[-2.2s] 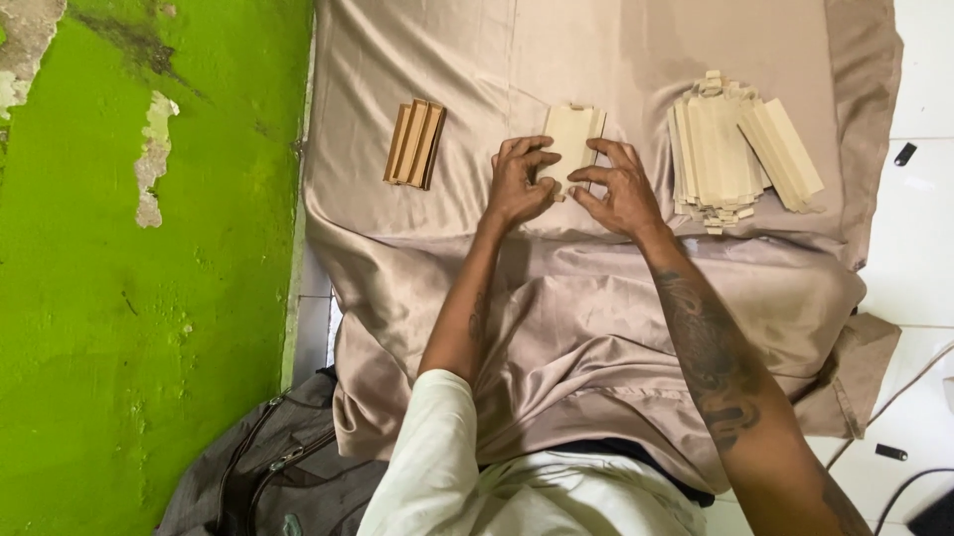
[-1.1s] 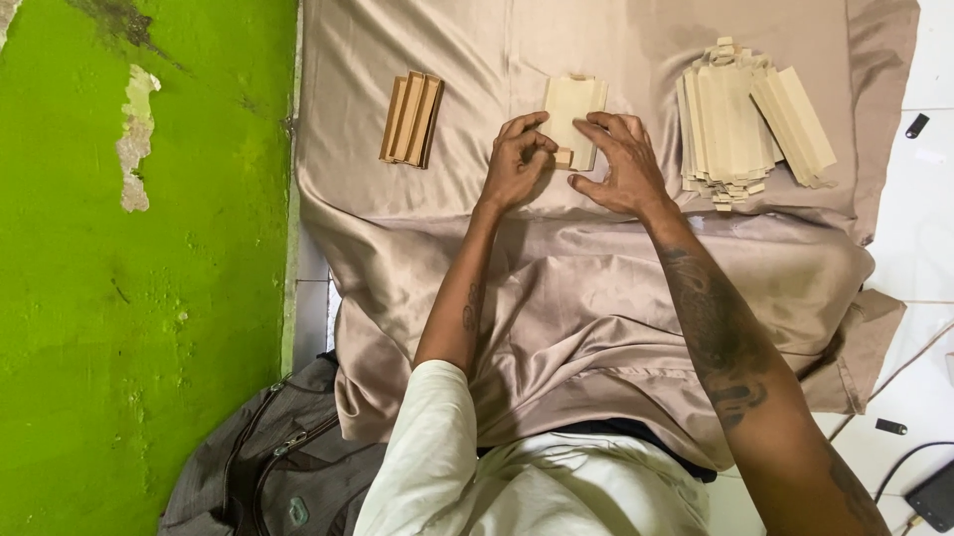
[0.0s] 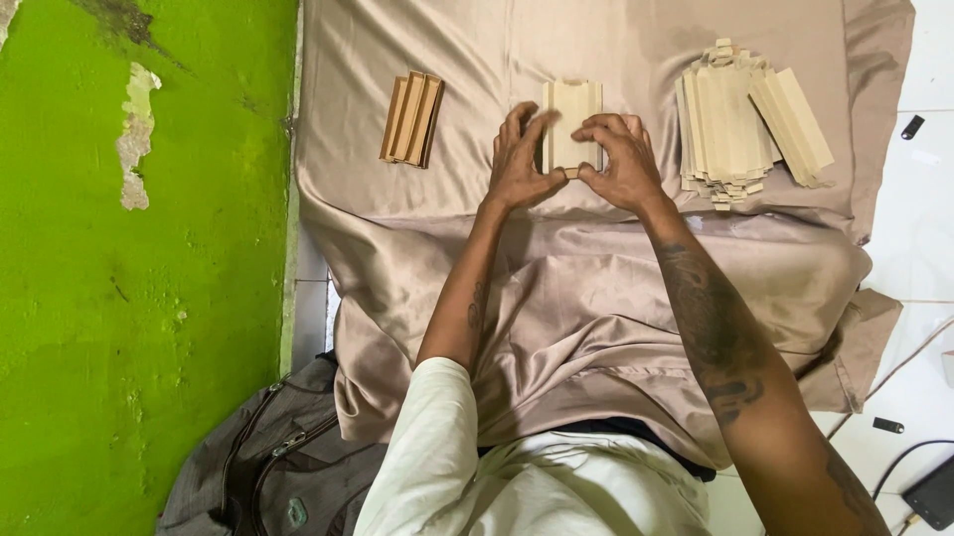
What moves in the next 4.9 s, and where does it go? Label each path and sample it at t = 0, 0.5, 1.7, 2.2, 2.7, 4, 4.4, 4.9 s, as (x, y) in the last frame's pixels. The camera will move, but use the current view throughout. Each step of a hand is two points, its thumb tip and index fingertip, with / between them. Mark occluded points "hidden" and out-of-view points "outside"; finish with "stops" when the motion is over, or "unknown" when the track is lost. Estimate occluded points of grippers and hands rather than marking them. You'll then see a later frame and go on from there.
left hand: (563, 176)/(560, 116) (566, 182)/(559, 78) (568, 181)/(557, 78) (568, 184)/(560, 86) (580, 133)/(527, 96) (545, 140)/(540, 132) (565, 146)/(553, 139) (540, 142)/(544, 127)
right hand: (582, 170)/(574, 141) (590, 178)/(590, 74) (582, 185)/(579, 80) (576, 188)/(575, 89) (594, 126)/(602, 103) (611, 134)/(616, 135) (610, 133)/(618, 124) (618, 126)/(625, 131)

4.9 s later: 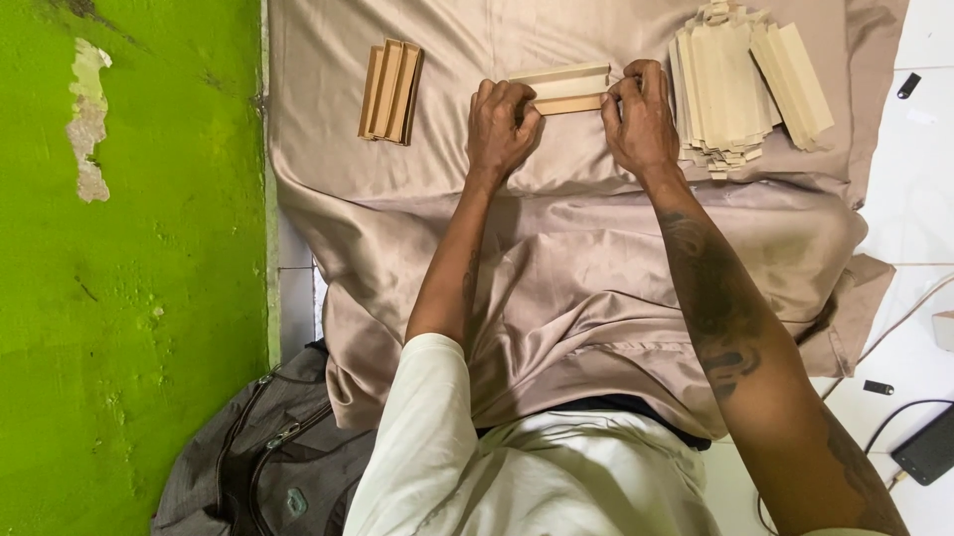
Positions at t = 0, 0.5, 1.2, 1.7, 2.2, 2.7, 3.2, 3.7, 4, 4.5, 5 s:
small foldable brown cardboard box: (565, 91) (564, 88) (567, 90) (568, 91) (566, 97) (567, 99) (567, 107) (553, 98) (552, 96) (536, 108) (538, 108)
left hand: (527, 114)/(531, 97) (550, 112)/(531, 102) (545, 102)/(533, 115) (542, 102)/(534, 96) (554, 109)/(541, 107) (549, 104)/(548, 88) (557, 109)/(550, 105) (546, 113)/(544, 89) (544, 108)/(545, 106) (580, 112)/(581, 102) (584, 110)/(582, 82)
right hand: (608, 94)/(616, 99) (600, 102)/(600, 102) (607, 94)/(612, 90) (607, 93)/(615, 92) (597, 99)/(604, 95) (598, 106)/(597, 76) (602, 100)/(598, 95) (610, 104)/(613, 87) (600, 104)/(612, 75) (596, 106)/(591, 90) (599, 111)/(586, 78)

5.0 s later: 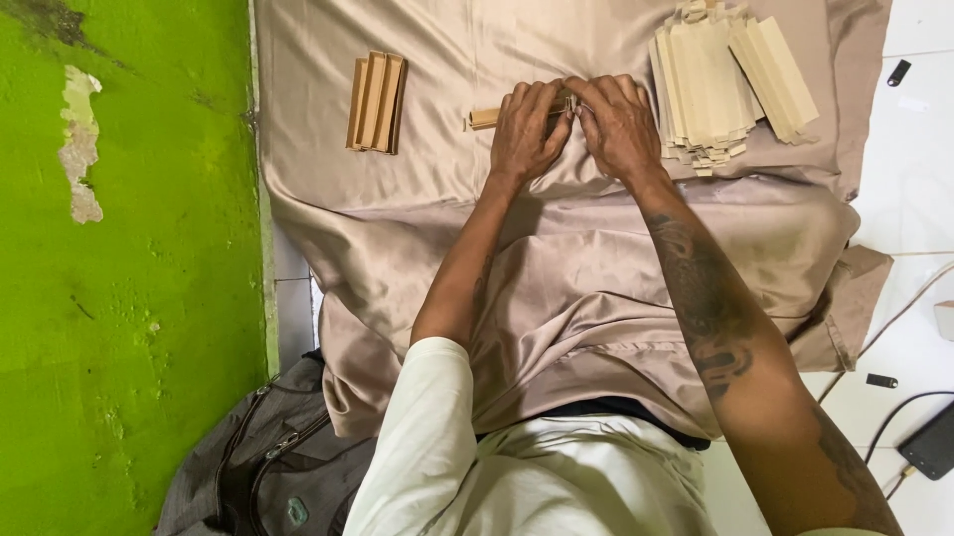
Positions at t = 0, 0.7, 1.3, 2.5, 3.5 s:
small foldable brown cardboard box: (522, 113) (517, 115) (549, 114) (525, 105) (524, 110)
left hand: (566, 112)/(563, 85) (563, 122)/(564, 98) (544, 125)/(547, 102) (531, 111)/(527, 96) (529, 122)/(517, 109)
right hand: (583, 113)/(568, 81) (578, 114)/(576, 108) (594, 101)/(592, 79) (557, 89)/(573, 62) (571, 121)/(570, 83)

